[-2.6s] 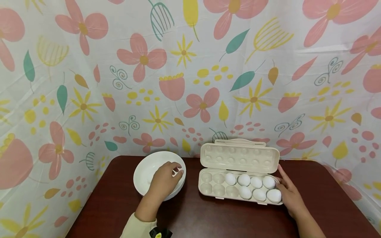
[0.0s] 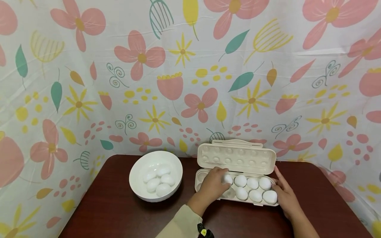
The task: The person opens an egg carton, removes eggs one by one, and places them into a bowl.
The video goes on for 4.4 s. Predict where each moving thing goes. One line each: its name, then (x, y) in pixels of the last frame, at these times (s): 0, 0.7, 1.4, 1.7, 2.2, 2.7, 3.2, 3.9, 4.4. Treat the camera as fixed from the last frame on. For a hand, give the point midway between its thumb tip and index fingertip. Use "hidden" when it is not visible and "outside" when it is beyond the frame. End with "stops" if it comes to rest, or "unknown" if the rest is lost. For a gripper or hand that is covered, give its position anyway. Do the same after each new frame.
white egg: (227, 180) (228, 180) (228, 181) (227, 179) (227, 177) (226, 170) (223, 165) (205, 160) (187, 156)
left hand: (235, 177) (235, 178) (235, 179) (235, 178) (235, 176) (233, 170) (231, 165) (213, 160) (195, 154)

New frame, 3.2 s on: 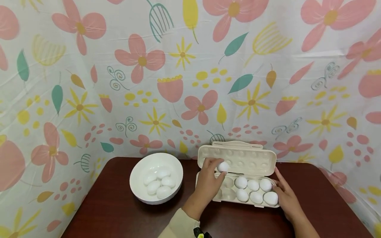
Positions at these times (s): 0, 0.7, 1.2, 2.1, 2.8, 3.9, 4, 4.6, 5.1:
white egg: (223, 167) (205, 162) (187, 158) (169, 162) (173, 170) stops
left hand: (231, 167) (213, 162) (195, 156) (178, 161) (181, 168) stops

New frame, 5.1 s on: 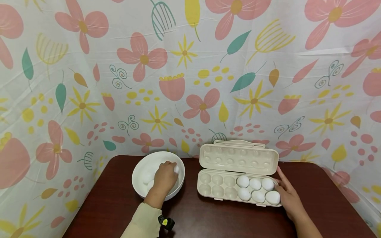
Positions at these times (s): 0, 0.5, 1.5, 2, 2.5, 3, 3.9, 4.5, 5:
left hand: (182, 169) (186, 161) (209, 163) (225, 174) (241, 184) (249, 190) (252, 193) (252, 193) (251, 189)

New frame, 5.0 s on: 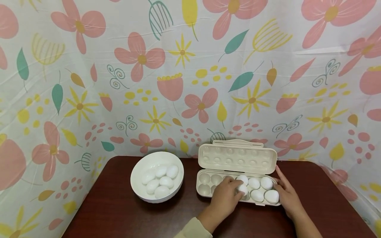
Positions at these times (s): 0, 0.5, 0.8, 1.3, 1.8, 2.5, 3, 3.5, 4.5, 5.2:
white egg: (242, 189) (234, 179) (232, 174) (221, 168) (205, 162) (187, 159) (178, 159) (175, 165) (176, 173) (176, 174)
left hand: (250, 188) (243, 178) (240, 173) (228, 167) (213, 161) (194, 158) (186, 158) (183, 164) (183, 172) (185, 174)

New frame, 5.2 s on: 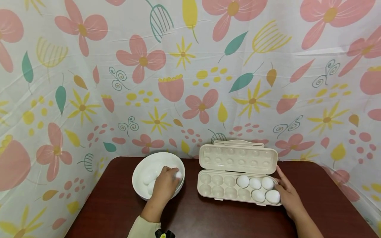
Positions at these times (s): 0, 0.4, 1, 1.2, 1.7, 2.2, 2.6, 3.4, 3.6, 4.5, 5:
left hand: (186, 175) (185, 175) (184, 177) (184, 177) (184, 174) (184, 167) (191, 164) (216, 166) (222, 167) (243, 174) (251, 177)

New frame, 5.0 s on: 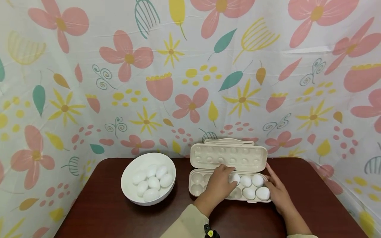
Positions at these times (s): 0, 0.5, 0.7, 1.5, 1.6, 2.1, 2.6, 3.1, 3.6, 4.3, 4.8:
white egg: (235, 179) (235, 180) (235, 180) (235, 180) (235, 179) (234, 179) (233, 176) (231, 170) (223, 168) (200, 163) (182, 162)
left hand: (242, 175) (245, 178) (245, 178) (243, 179) (243, 179) (242, 178) (242, 175) (240, 169) (232, 167) (209, 162) (191, 159)

